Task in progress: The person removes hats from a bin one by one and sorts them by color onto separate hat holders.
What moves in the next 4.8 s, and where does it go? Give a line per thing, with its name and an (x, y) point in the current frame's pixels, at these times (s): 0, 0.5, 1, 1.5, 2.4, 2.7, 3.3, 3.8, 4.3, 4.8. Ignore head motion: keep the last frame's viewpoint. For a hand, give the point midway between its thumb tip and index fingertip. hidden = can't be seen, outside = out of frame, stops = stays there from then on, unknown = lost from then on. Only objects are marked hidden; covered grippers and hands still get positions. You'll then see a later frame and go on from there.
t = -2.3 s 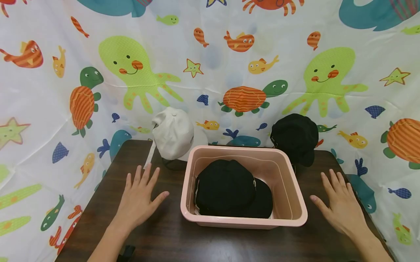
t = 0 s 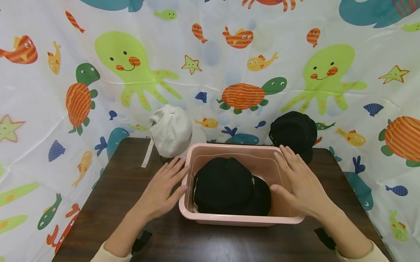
right hand: (271, 169) (257, 169) (245, 172) (239, 175) (234, 180) (233, 181) (234, 180) (235, 180) (238, 178) (242, 172)

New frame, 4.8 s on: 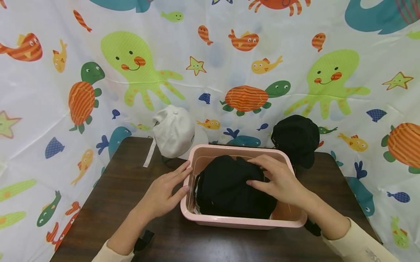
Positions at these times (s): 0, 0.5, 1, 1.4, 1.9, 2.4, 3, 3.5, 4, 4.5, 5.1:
plain black baseball cap: (236, 185) (238, 183) (241, 179) (245, 175) (252, 165) (261, 152) (285, 138) (298, 132) (311, 124) (314, 126) (309, 131)
right hand: (245, 174) (247, 171) (249, 167) (257, 163) (263, 153) (275, 138) (298, 122) (313, 117) (327, 108) (329, 109) (325, 115)

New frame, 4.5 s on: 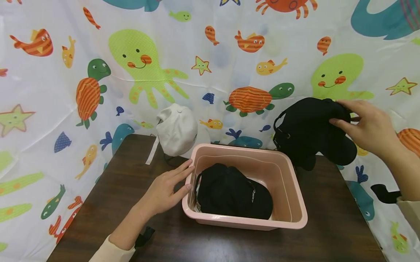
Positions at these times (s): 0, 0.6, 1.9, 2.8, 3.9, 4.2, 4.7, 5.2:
plain black baseball cap: (317, 128) (312, 133) (303, 139) (299, 140) stops
right hand: (332, 112) (328, 118) (318, 126) (313, 129) (315, 127) (312, 128) (306, 135) (296, 145)

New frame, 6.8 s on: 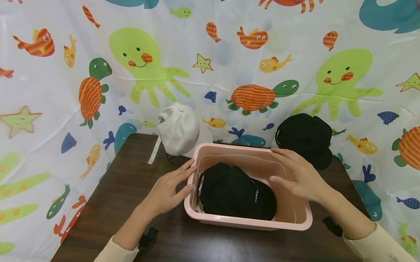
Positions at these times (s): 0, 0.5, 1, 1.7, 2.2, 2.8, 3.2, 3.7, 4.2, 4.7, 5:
right hand: (268, 167) (258, 170) (251, 175) (243, 183) (238, 187) (233, 188) (235, 188) (239, 184) (243, 182) (246, 178) (249, 175)

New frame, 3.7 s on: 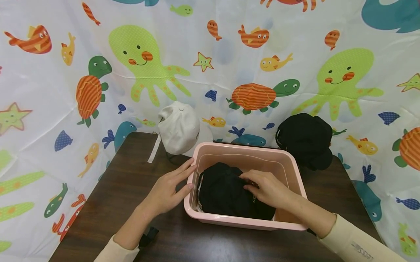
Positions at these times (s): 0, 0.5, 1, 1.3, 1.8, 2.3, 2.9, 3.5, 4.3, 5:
black baseball cap with white lettering: (234, 192) (236, 192) (239, 189) (241, 187) (244, 182) (249, 177) (257, 169) (269, 159) (288, 147) (304, 139)
right hand: (239, 184) (243, 182) (247, 178) (250, 175) (257, 170) (262, 162) (271, 154) (283, 144) (311, 129) (330, 120)

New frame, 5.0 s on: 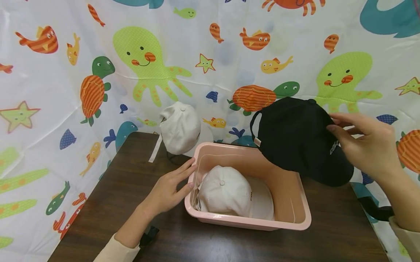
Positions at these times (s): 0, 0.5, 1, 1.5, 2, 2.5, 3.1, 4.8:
black baseball cap with white lettering: (303, 140) (315, 135) (326, 131) (332, 130) (331, 130) (326, 133) (321, 136) (309, 139)
right hand: (330, 122) (342, 115) (354, 110) (361, 108) (360, 109) (354, 114) (348, 118) (338, 131)

